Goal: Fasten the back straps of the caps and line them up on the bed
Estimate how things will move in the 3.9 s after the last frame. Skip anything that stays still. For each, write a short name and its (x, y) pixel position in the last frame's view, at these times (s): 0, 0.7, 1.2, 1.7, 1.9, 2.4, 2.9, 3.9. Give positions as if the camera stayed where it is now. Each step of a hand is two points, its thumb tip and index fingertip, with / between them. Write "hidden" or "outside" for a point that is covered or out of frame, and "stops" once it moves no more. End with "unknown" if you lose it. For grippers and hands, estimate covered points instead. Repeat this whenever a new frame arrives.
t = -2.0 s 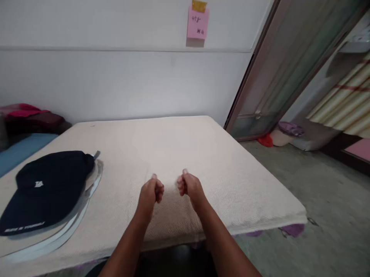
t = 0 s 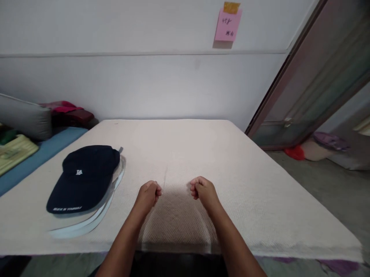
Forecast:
navy baseball cap: (84, 177) (84, 177) (84, 177) (84, 177) (85, 176) (162, 173) (183, 215) (183, 225)
left hand: (159, 183)/(159, 189) (114, 196)/(112, 195) (42, 221)/(39, 222) (60, 214)/(54, 215) (72, 204)/(64, 212) (149, 210)/(147, 197) (159, 201)/(165, 203) (166, 190)/(168, 187)
right hand: (194, 183)/(192, 185) (171, 204)/(167, 206) (165, 208)/(162, 212) (165, 210)/(162, 214) (165, 210)/(162, 214) (183, 179)/(172, 181) (203, 197)/(198, 190) (204, 195)/(198, 190)

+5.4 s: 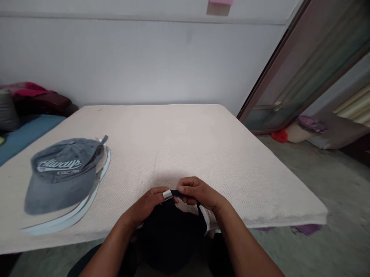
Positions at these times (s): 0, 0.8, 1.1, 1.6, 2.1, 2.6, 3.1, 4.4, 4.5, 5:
navy baseball cap: (171, 232) (172, 236) (173, 233) (174, 231) (177, 235) (176, 234) (176, 233) (179, 233) stops
left hand: (172, 193)/(177, 201) (177, 198)/(183, 206) (177, 196)/(180, 194) (172, 192)/(171, 193) (179, 204)/(183, 199) (177, 200)/(181, 194) (175, 193)/(179, 194) (172, 194)/(179, 194) (172, 191)/(179, 196) (174, 191)/(170, 191)
right hand: (179, 189)/(180, 196) (178, 194)/(175, 193) (175, 194)/(173, 193) (183, 194)/(182, 191) (178, 198)/(176, 194) (179, 197)/(175, 193) (177, 198)/(176, 196) (178, 186)/(179, 184) (177, 186)/(179, 185) (176, 188)/(175, 186)

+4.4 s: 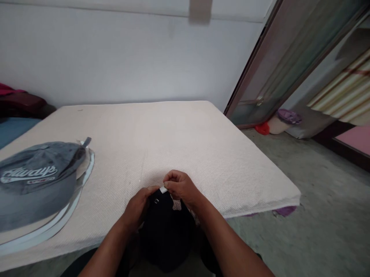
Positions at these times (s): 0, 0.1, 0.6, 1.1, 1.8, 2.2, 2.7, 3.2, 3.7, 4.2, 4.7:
left hand: (158, 193)/(165, 192) (158, 190)/(165, 194) (160, 189)/(156, 190) (159, 191)/(157, 188) (159, 191)/(159, 194) (159, 192)/(158, 190) (150, 184)/(152, 194) (158, 195)/(155, 204) (156, 199)/(152, 200) (155, 202)/(154, 199) (155, 205)/(150, 206)
right hand: (164, 185)/(165, 183) (163, 185)/(165, 183) (161, 187)/(162, 184) (160, 189)/(160, 185) (160, 196)/(159, 190) (160, 192)/(160, 189) (160, 194)/(159, 190) (162, 197)/(160, 192) (162, 201)/(159, 195) (161, 203)/(158, 197) (159, 203)/(157, 198)

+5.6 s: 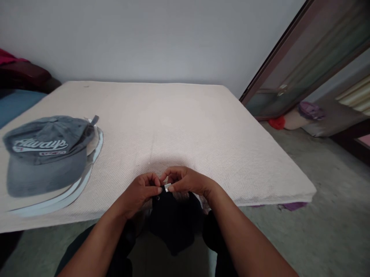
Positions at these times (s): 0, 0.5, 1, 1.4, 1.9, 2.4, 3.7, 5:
navy baseball cap: (175, 219) (176, 217) (177, 216) (167, 198) (171, 201) (165, 181) hidden (240, 115)
left hand: (163, 189)/(158, 186) (160, 175)/(164, 181) (170, 178)/(171, 183) (154, 159)/(161, 162) (158, 165)/(159, 169) (131, 153)/(147, 152) (169, 151)/(174, 150) (116, 157)/(115, 157)
right hand: (169, 190)/(162, 182) (172, 187)/(165, 178) (177, 175)/(172, 169) (188, 167)/(183, 162) (192, 159)/(189, 156) (197, 153)/(193, 145) unknown

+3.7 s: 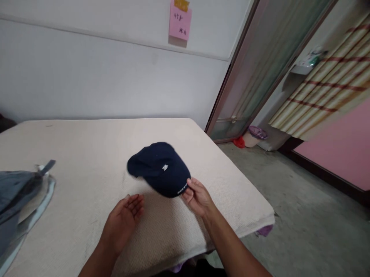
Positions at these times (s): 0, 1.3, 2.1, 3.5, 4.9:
gray baseball cap with Always lettering: (14, 202) (14, 202) (14, 202) outside (125, 245)
left hand: (133, 198)/(137, 196) (63, 219)/(60, 220) outside outside (75, 237)/(88, 234)

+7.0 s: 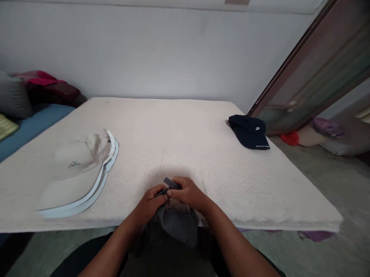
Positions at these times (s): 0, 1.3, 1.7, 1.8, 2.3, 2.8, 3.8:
left hand: (170, 196)/(171, 196) (166, 191)/(167, 199) (165, 192)/(167, 200) (166, 191)/(167, 198) (165, 191)/(167, 195) (166, 192)/(167, 194) (167, 194)/(166, 202)

